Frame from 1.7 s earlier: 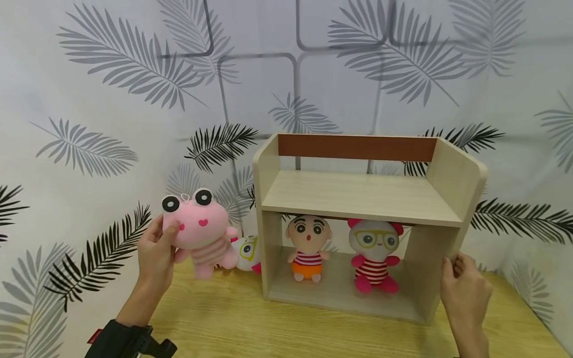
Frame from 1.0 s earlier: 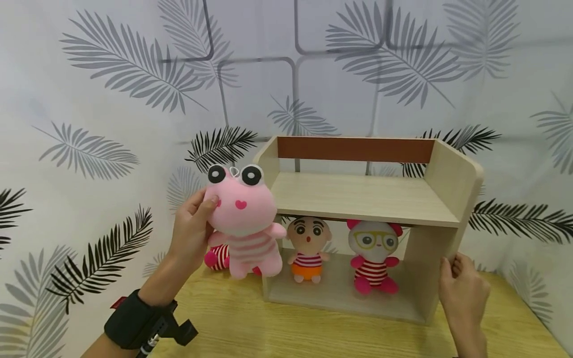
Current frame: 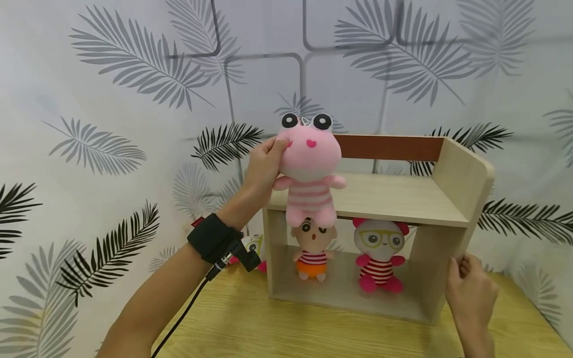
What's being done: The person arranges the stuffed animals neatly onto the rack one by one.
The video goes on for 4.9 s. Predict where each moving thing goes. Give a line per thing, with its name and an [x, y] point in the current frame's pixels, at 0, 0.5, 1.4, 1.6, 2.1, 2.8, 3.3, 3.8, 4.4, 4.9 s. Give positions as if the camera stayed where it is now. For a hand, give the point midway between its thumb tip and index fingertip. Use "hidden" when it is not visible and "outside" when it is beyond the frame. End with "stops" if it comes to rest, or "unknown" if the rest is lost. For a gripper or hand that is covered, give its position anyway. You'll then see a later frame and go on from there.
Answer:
pink frog plush toy: [310, 171] [316, 157] [313, 147] [313, 146] [314, 147] [311, 147] stops
left hand: [291, 141] [301, 131] [301, 122] [300, 121] [298, 118] [292, 115] [291, 113] [271, 118] [242, 155] [239, 185]

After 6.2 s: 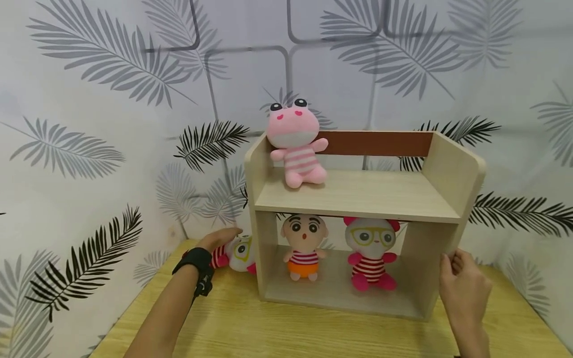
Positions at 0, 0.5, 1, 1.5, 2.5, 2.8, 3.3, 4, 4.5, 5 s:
panda plush with yellow glasses: [233, 255] [232, 259] [229, 271] [228, 272] [221, 259] [218, 252] [218, 238] [215, 216] [236, 205] [285, 194]
left hand: [247, 228] [243, 243] [242, 254] [242, 251] [228, 234] [222, 227] [218, 212] [205, 192] [220, 181] [255, 168]

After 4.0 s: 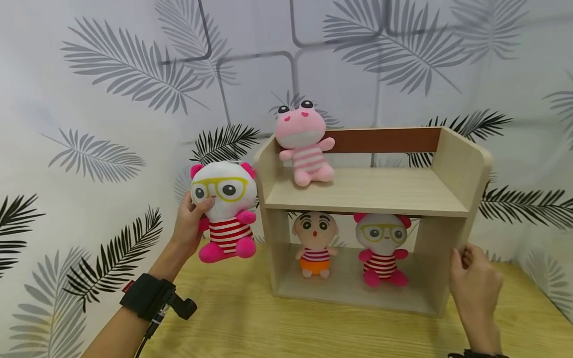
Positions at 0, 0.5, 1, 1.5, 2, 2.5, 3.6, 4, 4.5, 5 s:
panda plush with yellow glasses: [227, 212] [242, 199] [278, 187] [323, 181] [349, 165] [362, 157] [393, 145] [399, 141] [404, 142] [411, 140]
left hand: [218, 192] [232, 181] [263, 168] [304, 159] [326, 150] [341, 143] [373, 131] [378, 129] [385, 129] [391, 128]

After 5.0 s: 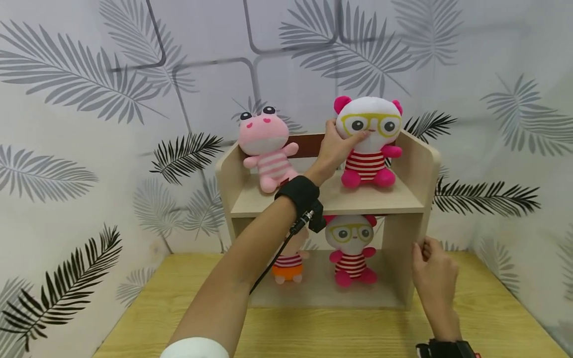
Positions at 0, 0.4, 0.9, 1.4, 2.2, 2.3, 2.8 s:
left hand: [351, 131] [356, 131] [349, 129] [332, 131] [306, 162] [299, 167] unknown

